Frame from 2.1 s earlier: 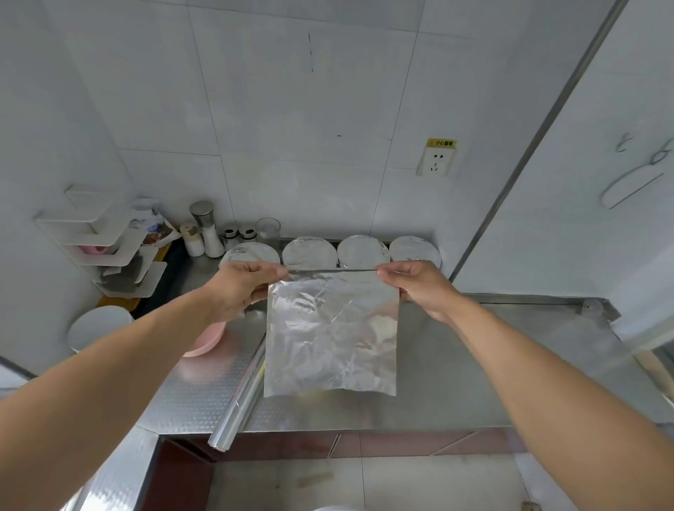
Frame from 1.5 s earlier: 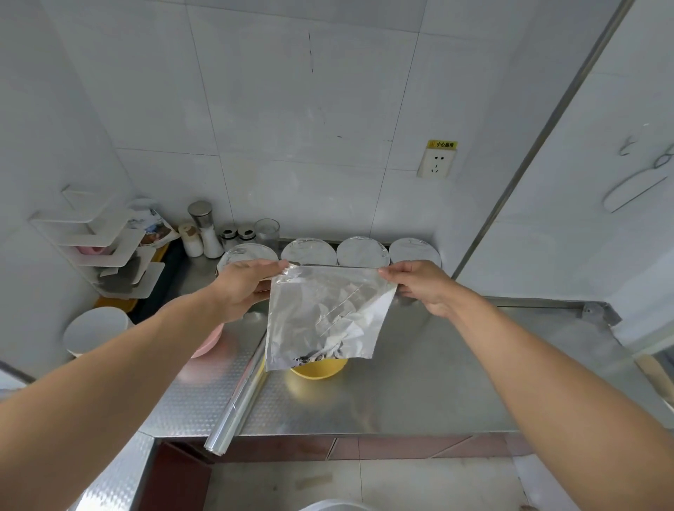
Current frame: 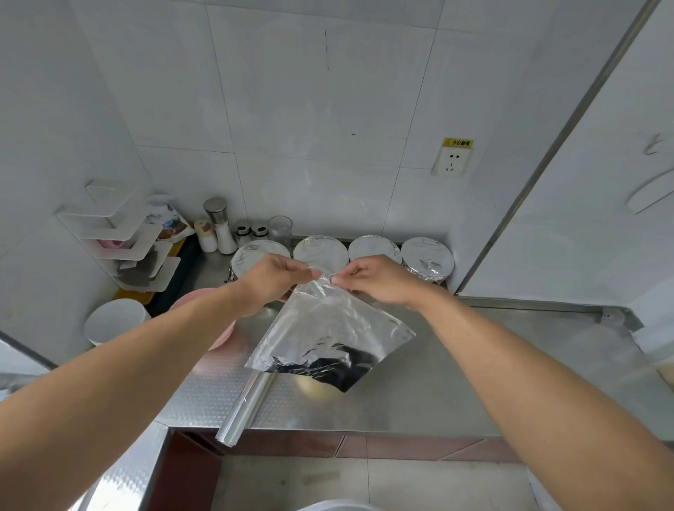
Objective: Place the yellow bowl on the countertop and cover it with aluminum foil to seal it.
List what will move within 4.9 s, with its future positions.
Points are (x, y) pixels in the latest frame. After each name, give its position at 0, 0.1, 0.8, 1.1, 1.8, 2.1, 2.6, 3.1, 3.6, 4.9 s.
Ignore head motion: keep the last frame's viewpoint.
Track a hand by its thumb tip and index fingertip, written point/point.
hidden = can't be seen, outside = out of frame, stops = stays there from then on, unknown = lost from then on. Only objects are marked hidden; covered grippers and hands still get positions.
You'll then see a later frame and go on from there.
aluminum foil sheet: (329, 335) (328, 335) (321, 343) (328, 342) (324, 350) (323, 354) (323, 351) (322, 349) (319, 343) (331, 340)
left hand: (319, 273)/(318, 279) (323, 274)/(317, 281) (308, 256)/(306, 267) (297, 263)/(297, 269) (286, 314)/(285, 322) (287, 325)/(285, 336) (291, 320)/(288, 319) (288, 315)/(284, 305) (320, 336)/(312, 309) (320, 328)/(312, 304)
right hand: (333, 280)/(339, 282) (322, 282)/(331, 288) (356, 299)/(358, 298) (386, 297)/(383, 290) (375, 299)/(375, 300) (362, 327)/(372, 316) (359, 323)/(376, 321) (361, 321)/(374, 318) (327, 331)/(338, 310) (361, 316)/(359, 323)

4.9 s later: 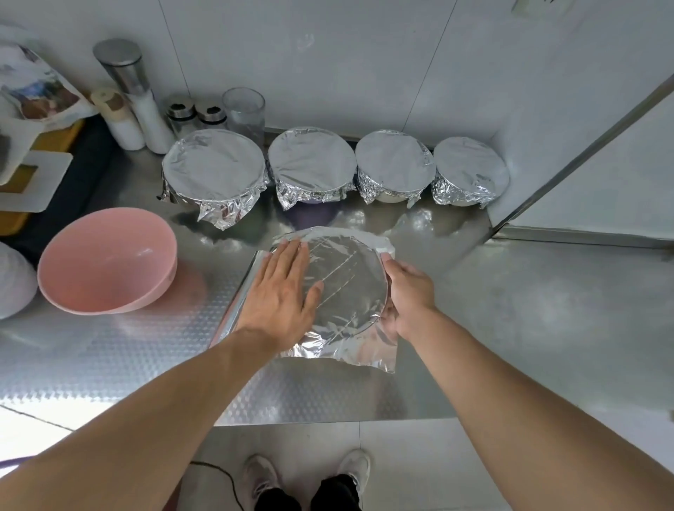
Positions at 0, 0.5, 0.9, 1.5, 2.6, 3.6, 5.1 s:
yellow bowl: hidden hidden hidden hidden (328, 294) (334, 293) (349, 295)
aluminum foil sheet: (334, 295) (336, 295) (329, 290) (332, 289) (328, 291) (332, 294) (348, 294)
left hand: (317, 279)/(302, 239) (319, 279)/(302, 238) (309, 277)/(303, 242) (313, 279)/(300, 239) (341, 342)/(305, 242) (340, 339)/(300, 242) (352, 349)/(306, 247)
right hand: (379, 257)/(375, 267) (387, 253)/(386, 261) (309, 250)/(300, 227) (361, 258)/(365, 233) (365, 262)/(373, 239) (331, 232)/(321, 229) (401, 278)/(396, 271)

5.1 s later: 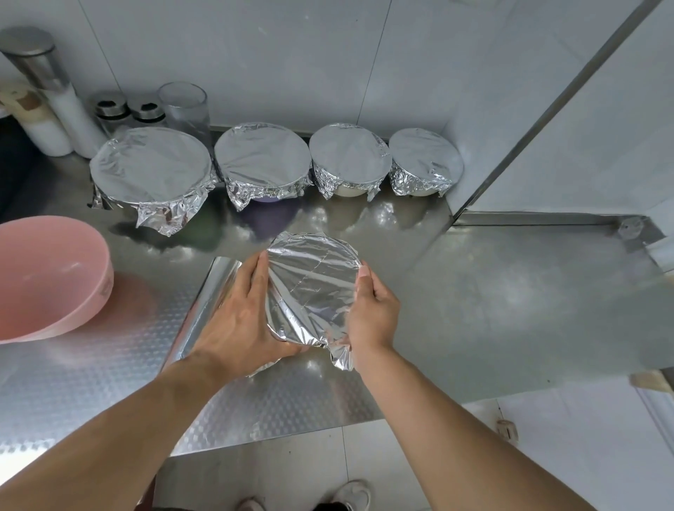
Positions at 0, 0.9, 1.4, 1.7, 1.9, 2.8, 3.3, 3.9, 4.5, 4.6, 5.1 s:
yellow bowl: (312, 293) (309, 283) (295, 288) (294, 322) (293, 321) (292, 322) (287, 307) (276, 306) (271, 302) stops
aluminum foil sheet: (311, 292) (313, 286) (303, 288) (299, 325) (301, 323) (298, 322) (297, 310) (290, 308) (288, 305) stops
left hand: (318, 350)/(260, 245) (322, 276)/(292, 228) (314, 279)/(259, 238) (313, 366)/(304, 268) (317, 369)/(290, 255) (324, 368)/(288, 261) (332, 349)/(293, 243) (335, 343)/(295, 249) (328, 346)/(291, 247) stops
right hand: (365, 270)/(360, 264) (360, 263)/(356, 258) (342, 245)/(330, 252) (301, 255)/(288, 258) (290, 250)/(284, 257) (342, 290)/(334, 285) (301, 249)/(294, 251) (314, 269)/(310, 256) (300, 249)/(294, 242) (300, 249)/(294, 244) (319, 267)/(316, 255)

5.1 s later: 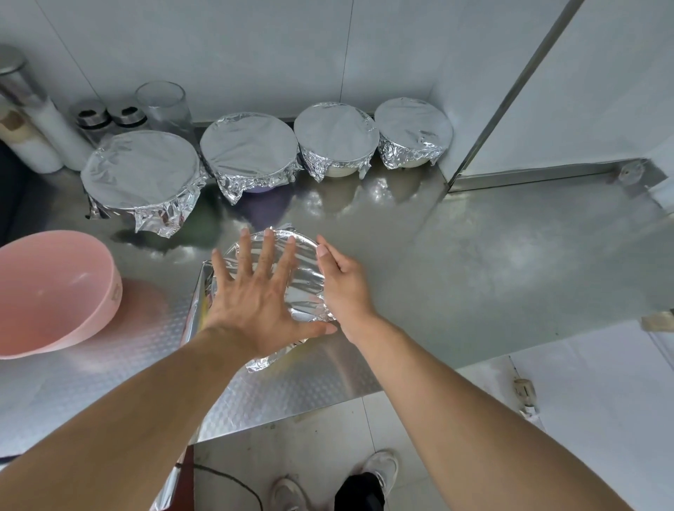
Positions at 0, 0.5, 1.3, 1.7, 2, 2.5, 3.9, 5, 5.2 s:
yellow bowl: (279, 287) (281, 287) (280, 282) (285, 281) (282, 284) (276, 282) (396, 219) (423, 197) (436, 200)
aluminum foil sheet: (293, 287) (294, 286) (287, 283) (289, 282) (280, 282) (272, 278) (399, 212) (426, 187) (443, 185)
left hand: (336, 321)/(290, 234) (332, 319)/(288, 234) (319, 325)/(287, 237) (326, 333)/(286, 234) (219, 283)/(177, 272) (241, 277)/(213, 260) (380, 178)/(369, 167) (376, 168)/(346, 162) (323, 178)/(297, 169)
right hand: (317, 249)/(313, 239) (329, 266)/(330, 252) (328, 255)/(324, 246) (332, 253)/(323, 247) (330, 246)/(331, 239) (290, 248)/(289, 221) (427, 191)/(430, 199) (450, 156)/(458, 137) (395, 171)/(403, 136)

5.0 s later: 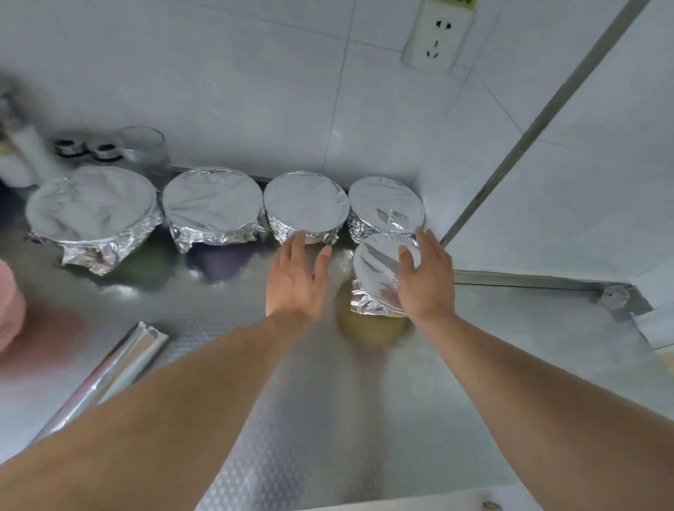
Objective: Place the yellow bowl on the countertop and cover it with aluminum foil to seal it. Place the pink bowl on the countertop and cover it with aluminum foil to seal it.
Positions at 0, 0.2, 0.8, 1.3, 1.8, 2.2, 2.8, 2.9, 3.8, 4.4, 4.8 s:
aluminum foil sheet: (383, 272) (400, 273) stops
aluminum foil roll: (95, 390) (95, 390) (102, 445) (262, 406) (255, 378) (127, 356) (87, 268) (103, 282) (185, 332) (162, 338) (128, 344)
pink bowl: (8, 306) (8, 306) outside (131, 316) (222, 356) stops
left hand: (323, 246)/(300, 233) (257, 249)/(240, 232) outside (12, 377)/(18, 339) (89, 341)/(85, 321) outside/(68, 400) outside outside (63, 383)/(151, 393) (23, 388)/(125, 376) (1, 341)/(48, 386)
right hand: (406, 247)/(420, 230) (339, 254)/(355, 220) (74, 434)/(34, 419) (267, 453)/(231, 429) (255, 407)/(214, 384) (0, 389)/outside outside outside (194, 242)/(285, 206) (88, 289)/(134, 302) (103, 265)/(114, 288)

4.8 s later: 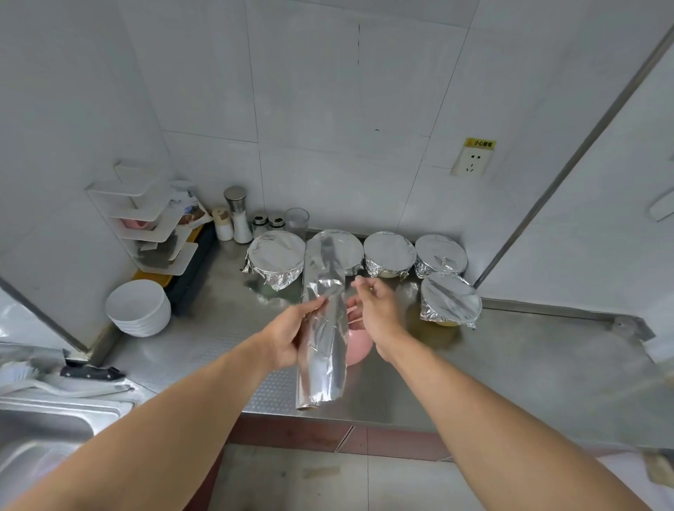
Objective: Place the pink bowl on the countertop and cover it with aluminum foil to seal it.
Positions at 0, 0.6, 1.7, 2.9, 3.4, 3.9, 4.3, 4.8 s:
aluminum foil roll: (317, 322) (294, 327) (268, 322) (261, 330) (270, 331) (268, 340) (288, 345) (286, 355)
left hand: (328, 301)/(340, 317) (296, 282)/(324, 306) (282, 280)/(304, 294) (273, 280)/(293, 298) (305, 290)/(300, 288) (316, 267)/(310, 279) (326, 250)/(327, 265) (316, 256)/(320, 266)
right hand: (357, 279)/(352, 288) (333, 287)/(335, 305) (367, 287)/(368, 300) (415, 301)/(416, 312) (363, 283)/(377, 265) (315, 269)/(326, 274) (324, 263)/(332, 271) (321, 268)/(328, 272)

